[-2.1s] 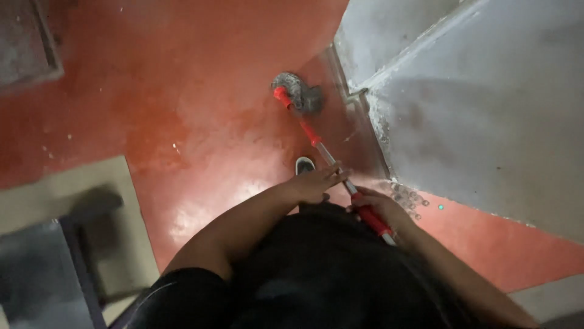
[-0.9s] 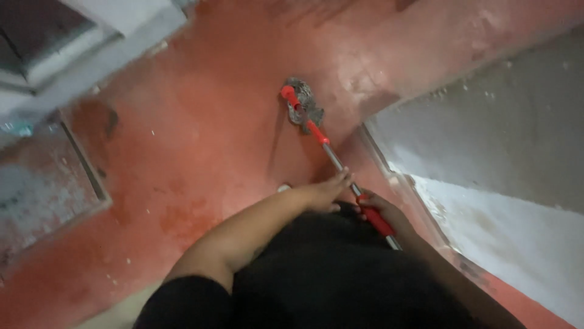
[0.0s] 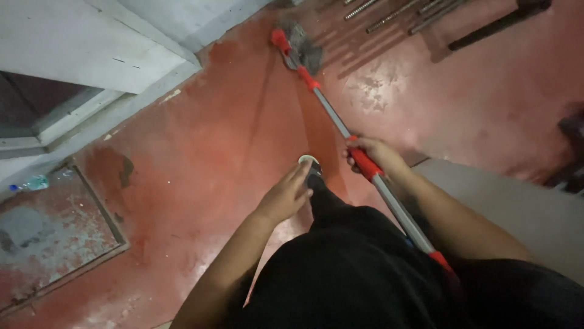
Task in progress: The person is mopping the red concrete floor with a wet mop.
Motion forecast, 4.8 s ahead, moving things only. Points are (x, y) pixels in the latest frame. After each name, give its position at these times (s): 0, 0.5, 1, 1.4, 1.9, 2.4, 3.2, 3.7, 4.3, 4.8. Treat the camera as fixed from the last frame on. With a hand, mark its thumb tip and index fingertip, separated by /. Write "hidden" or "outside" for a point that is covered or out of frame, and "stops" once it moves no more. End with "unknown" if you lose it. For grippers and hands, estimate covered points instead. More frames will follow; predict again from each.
string mop with red and silver handle: (354, 146) (346, 118) (348, 119) (355, 125) (332, 113) (346, 115) (356, 88) (362, 120) (323, 96) (312, 15)
left hand: (311, 193)/(309, 160) (378, 176)/(383, 125) (383, 176)/(391, 157) (389, 188)/(398, 171) (397, 202)/(412, 185) (381, 170)/(395, 160) (407, 147)/(409, 119) (405, 182)/(413, 173) (394, 170)/(408, 159) (357, 31)/(366, 17)
right hand: (352, 142)/(348, 145) (335, 104)/(327, 95) (327, 102)/(315, 74) (336, 113)/(339, 112) (343, 130)/(343, 129) (327, 98)/(329, 98) (326, 58)/(325, 57) (328, 105)/(330, 87) (330, 99)/(329, 96) (295, 17)/(290, 14)

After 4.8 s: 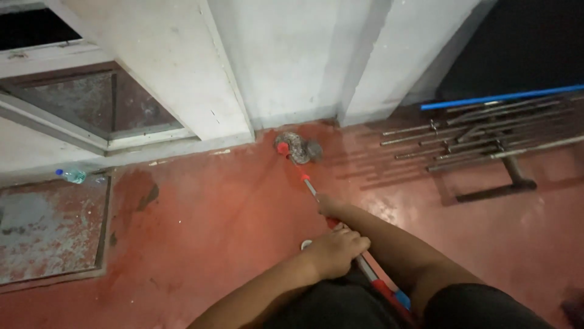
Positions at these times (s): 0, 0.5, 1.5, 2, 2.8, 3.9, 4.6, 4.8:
string mop with red and silver handle: (331, 221) (336, 208) (330, 237) (335, 219) (320, 183) (309, 175) (313, 174) (331, 221)
left hand: (354, 259)/(363, 254) (360, 234)/(361, 225) (364, 311)/(375, 311) (363, 259)/(370, 258) (344, 209)/(345, 198) (332, 206)/(334, 200) (332, 201)/(329, 195) (353, 249)/(349, 241)
right hand: (322, 210)/(319, 206) (318, 194)/(311, 188) (339, 253)/(329, 243) (332, 220)/(326, 217) (311, 178)/(293, 160) (324, 240)/(333, 233) (323, 220)/(330, 218) (354, 280)/(355, 273)

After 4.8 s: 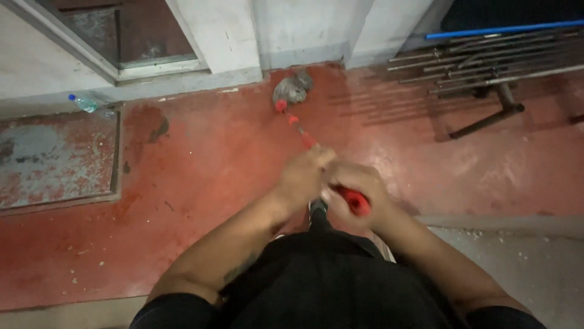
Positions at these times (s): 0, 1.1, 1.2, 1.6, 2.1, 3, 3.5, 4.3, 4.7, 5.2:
string mop with red and silver handle: (311, 143) (321, 138) (328, 149) (344, 153) (328, 117) (342, 197) (339, 178) (371, 206) (353, 184) (351, 176)
left hand: (333, 175)/(330, 168) (329, 167)/(330, 164) (341, 183)/(341, 178) (368, 193)/(368, 180) (336, 149)/(345, 138) (364, 245)/(365, 226) (356, 205)/(363, 192) (385, 253)/(398, 222) (365, 215)/(373, 207) (360, 209)/(366, 200)
right hand: (330, 194)/(331, 188) (325, 195)/(330, 189) (342, 213)/(344, 204) (366, 222)/(379, 218) (328, 151)/(337, 148) (368, 280)/(374, 268) (348, 231)/(357, 230) (398, 283)/(410, 277) (362, 244)/(376, 249) (362, 230)/(368, 229)

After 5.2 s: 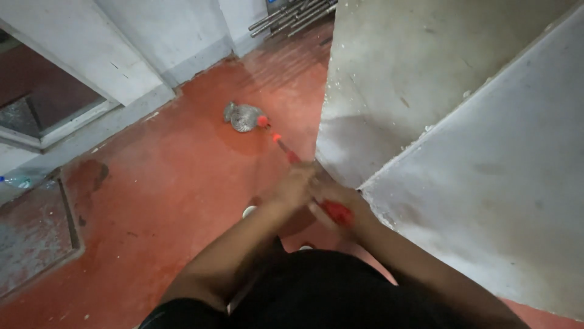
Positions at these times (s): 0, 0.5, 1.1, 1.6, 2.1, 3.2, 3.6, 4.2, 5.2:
string mop with red and silver handle: (292, 157) (315, 161) (275, 111) (343, 175) (317, 157) (351, 188) (345, 190) (324, 182) (368, 206)
left hand: (315, 183)/(318, 173) (342, 200)/(344, 192) (278, 140)/(281, 125) (366, 212)/(375, 199) (335, 181)/(334, 180) (381, 211)/(379, 210) (368, 218)/(368, 214) (351, 205)/(350, 196) (404, 231)/(394, 226)
right hand: (313, 206)/(318, 203) (334, 224)/(347, 229) (278, 143)/(283, 140) (379, 255)/(392, 251) (340, 211)/(343, 208) (405, 275)/(420, 268) (382, 266)/(395, 266) (356, 251)/(348, 235) outside/(480, 328)

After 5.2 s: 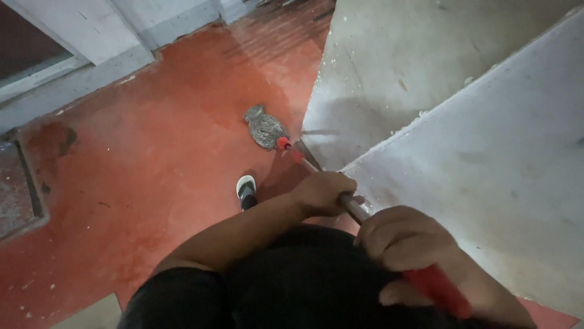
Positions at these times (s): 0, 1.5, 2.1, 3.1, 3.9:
string mop with red and silver handle: (317, 172) (268, 193) (245, 177) (233, 166) (237, 195)
left hand: (356, 201)/(347, 197) (313, 222)/(308, 202) (282, 198)/(273, 190) (262, 180)/(255, 171) (274, 200)/(276, 187)
right hand: (380, 298)/(396, 270) (340, 294)/(364, 285) (295, 249)/(298, 240) (281, 229)/(280, 220) (292, 277)/(308, 270)

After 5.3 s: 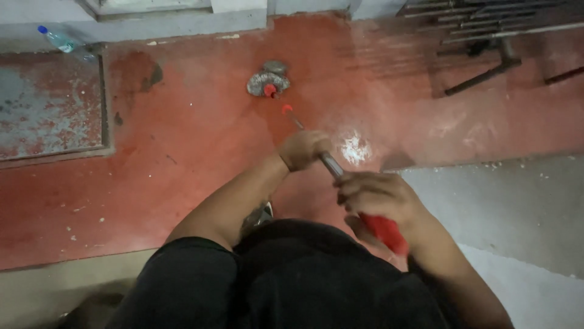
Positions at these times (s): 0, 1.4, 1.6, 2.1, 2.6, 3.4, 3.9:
string mop with red and silver handle: (302, 130) (291, 118) (269, 104) (283, 139) (270, 110) (308, 167) (308, 180)
left hand: (327, 152)/(324, 151) (314, 140)/(313, 137) (286, 124)/(284, 124) (306, 159)/(309, 153) (286, 129)/(288, 124) (327, 197)/(329, 184) (332, 208)/(337, 198)
right hand: (346, 213)/(352, 209) (344, 209)/(344, 196) (298, 185)/(301, 174) (346, 242)/(352, 214) (292, 184)/(301, 178) (379, 283)/(378, 251) (372, 272)/(377, 257)

